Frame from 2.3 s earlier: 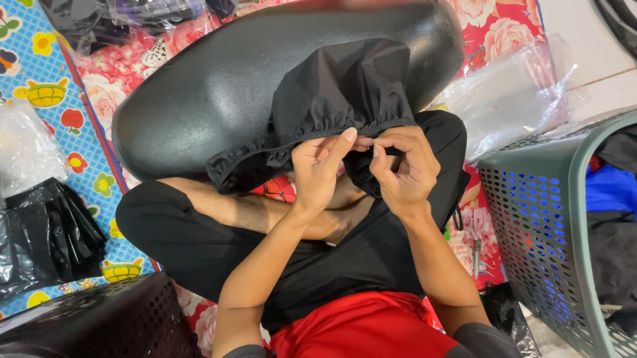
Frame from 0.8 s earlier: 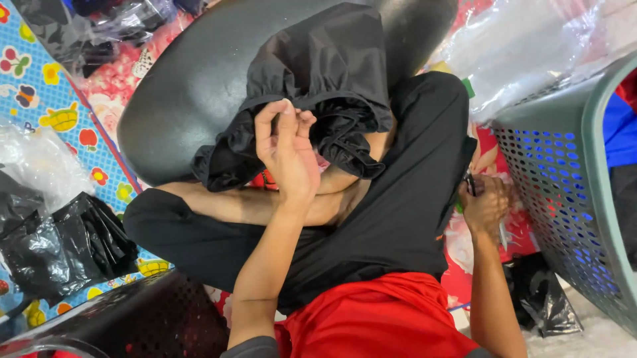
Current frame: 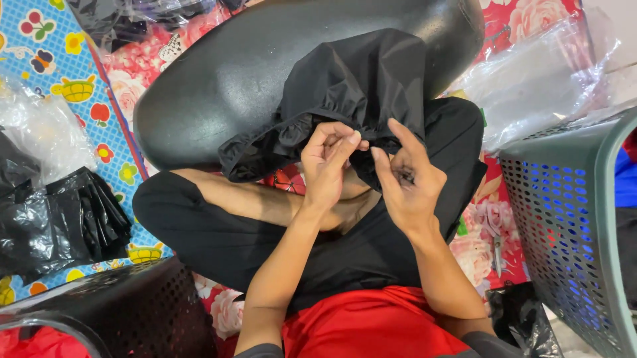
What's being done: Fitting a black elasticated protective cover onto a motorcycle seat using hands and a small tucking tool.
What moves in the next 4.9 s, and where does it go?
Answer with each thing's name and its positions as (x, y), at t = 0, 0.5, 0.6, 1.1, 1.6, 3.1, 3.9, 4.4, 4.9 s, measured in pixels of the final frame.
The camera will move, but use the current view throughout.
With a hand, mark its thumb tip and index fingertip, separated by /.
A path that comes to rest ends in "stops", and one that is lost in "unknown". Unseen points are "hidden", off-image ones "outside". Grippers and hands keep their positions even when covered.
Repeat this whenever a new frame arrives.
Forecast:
small black thread snips: (405, 176) (398, 168) (397, 168) (394, 169) (395, 164) (370, 163) (371, 163) (370, 162) (411, 162)
left hand: (356, 136)/(351, 130) (358, 139)/(356, 131) (361, 140)/(356, 130) (359, 136)/(358, 137) (359, 142)/(357, 142) stops
right hand: (379, 148)/(395, 122) (371, 145)/(372, 134) (370, 145)/(371, 134) (370, 146)/(371, 133) (368, 159)/(395, 128) (378, 162)/(361, 156) (377, 161)/(362, 157) (376, 161)/(361, 156) (389, 135)/(391, 125)

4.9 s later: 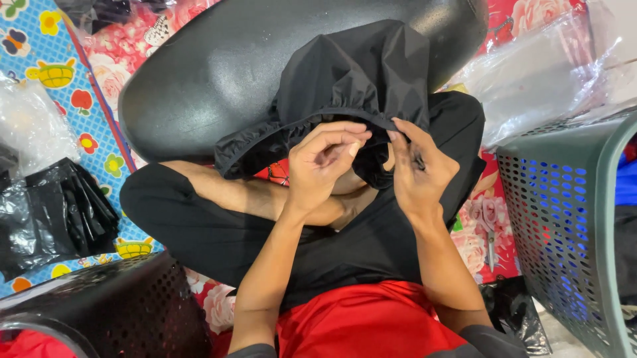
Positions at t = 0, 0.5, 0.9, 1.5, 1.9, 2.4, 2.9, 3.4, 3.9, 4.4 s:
black elasticated seat cover: (343, 89) (353, 100) (365, 97) (393, 99) (392, 108) (374, 122) (373, 122) (363, 106) (370, 108) (382, 106)
small black thread snips: (417, 159) (457, 127) (459, 131) (454, 169) (440, 178) (432, 159) (436, 168) (488, 172) (492, 139) (511, 164)
left hand: (359, 141)/(360, 141) (119, 258)/(142, 272) (149, 284)/(149, 283) (400, 130)/(434, 121) (405, 152)/(406, 150) (374, 138)/(367, 171) (363, 148)/(360, 162) (273, 167)/(274, 175) (280, 144)/(294, 149) (347, 160)/(352, 149)
right hand: (394, 131)/(397, 120) (426, 112)/(428, 108) (429, 119)/(427, 111) (420, 152)/(417, 152) (404, 160)/(402, 157) (404, 153)/(395, 160) (397, 173)/(410, 152) (472, 152)/(480, 143) (477, 123)/(485, 131) (500, 134)/(501, 155)

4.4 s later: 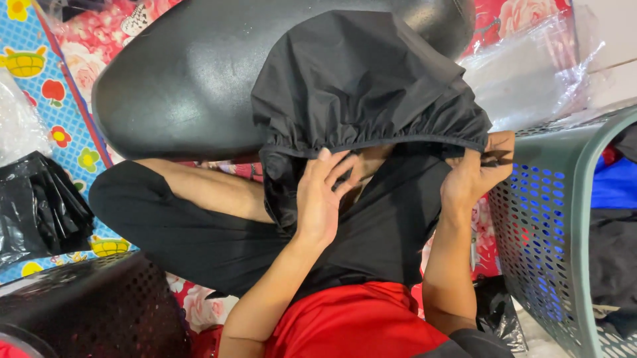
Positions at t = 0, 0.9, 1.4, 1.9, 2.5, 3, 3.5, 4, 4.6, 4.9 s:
black elasticated seat cover: (363, 99) (356, 97) (358, 96) (352, 100) (356, 112) (351, 112) (354, 105) (342, 122) (344, 119) (335, 114)
small black thread snips: (491, 159) (469, 170) (502, 165) (464, 173) (513, 132) (524, 128) (478, 168) (470, 190) (471, 200) (454, 178)
left hand: (327, 154)/(334, 143) (264, 145)/(270, 128) (319, 156)/(313, 145) (300, 134)/(302, 130) (269, 126)/(267, 151) (247, 132)/(254, 138) (301, 168)/(300, 155) (198, 141)/(193, 143) (345, 157)/(352, 178) (308, 138)/(339, 152)
right hand: (481, 129)/(481, 150) (486, 142)/(487, 141) (443, 131)/(479, 167) (436, 128)/(451, 170) (459, 128)/(492, 150) (474, 129)/(499, 146) (441, 136)/(465, 179) (490, 144)/(463, 181) (481, 160)/(462, 175) (422, 153)/(453, 180)

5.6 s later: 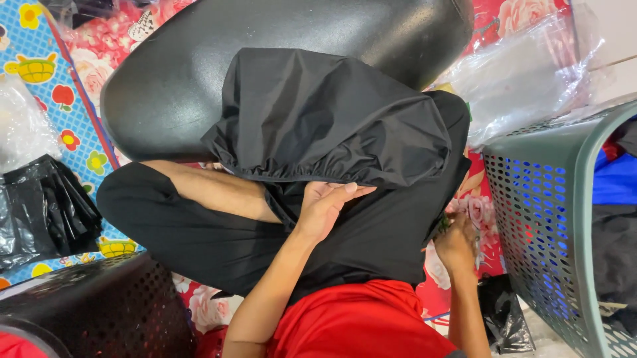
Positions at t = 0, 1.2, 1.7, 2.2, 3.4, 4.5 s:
black elasticated seat cover: (328, 124) (319, 127) (315, 128) (304, 132) (291, 136) (325, 189)
left hand: (350, 189)/(354, 175) (254, 144)/(250, 144) (229, 147)/(229, 147) (318, 193)/(325, 163) (301, 157)/(320, 152) (397, 240)/(360, 264)
right hand: (441, 232)/(452, 216) (398, 162)/(418, 164) (407, 162)/(420, 165) (388, 170)/(391, 185) (365, 168)/(374, 157) (471, 261)/(399, 208)

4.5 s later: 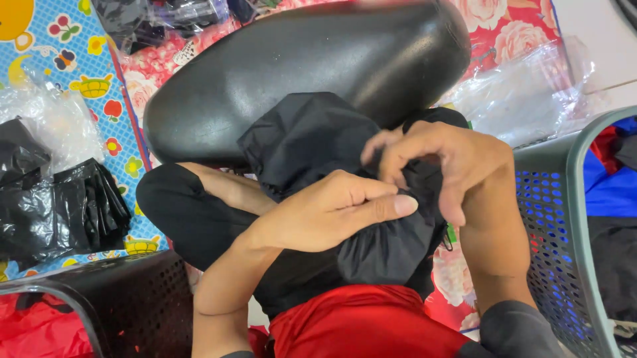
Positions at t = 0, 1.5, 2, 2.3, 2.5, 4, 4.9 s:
black elasticated seat cover: (338, 164) (338, 0) (307, 50) (307, 47) (302, 49) (316, 52) (310, 63)
right hand: (461, 224)/(401, 186) outside/(370, 2) (335, 79)/(332, 79) (330, 88)/(326, 80) (327, 96)/(325, 80) (353, 111)/(341, 81) (473, 115)/(474, 101)

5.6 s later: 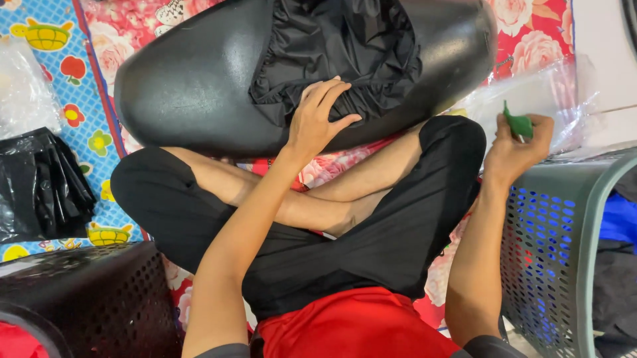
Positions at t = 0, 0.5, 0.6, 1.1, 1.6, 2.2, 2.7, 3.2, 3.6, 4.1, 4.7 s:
small flat green tool: (518, 124) (343, 110) (347, 112) (343, 110) (343, 121) (340, 103) (345, 114) (365, 108) (337, 103) (337, 97) (338, 117)
left hand: (360, 115)/(348, 83) (351, 129)/(338, 76) (352, 130)/(337, 78) (350, 131)/(337, 77) (348, 119)/(333, 75) (352, 129)/(335, 77) (346, 124)/(333, 76) (354, 127)/(334, 75) (348, 126)/(332, 74) stops
right hand: (504, 116)/(521, 118) (350, 106)/(341, 100) (356, 114)/(341, 104) (349, 112)/(340, 101) (349, 122)/(336, 114) (348, 101)/(330, 92) (353, 112)/(338, 107) (371, 111)/(365, 103) (342, 116)/(332, 104) (346, 101)/(332, 93) (351, 120)/(341, 119)

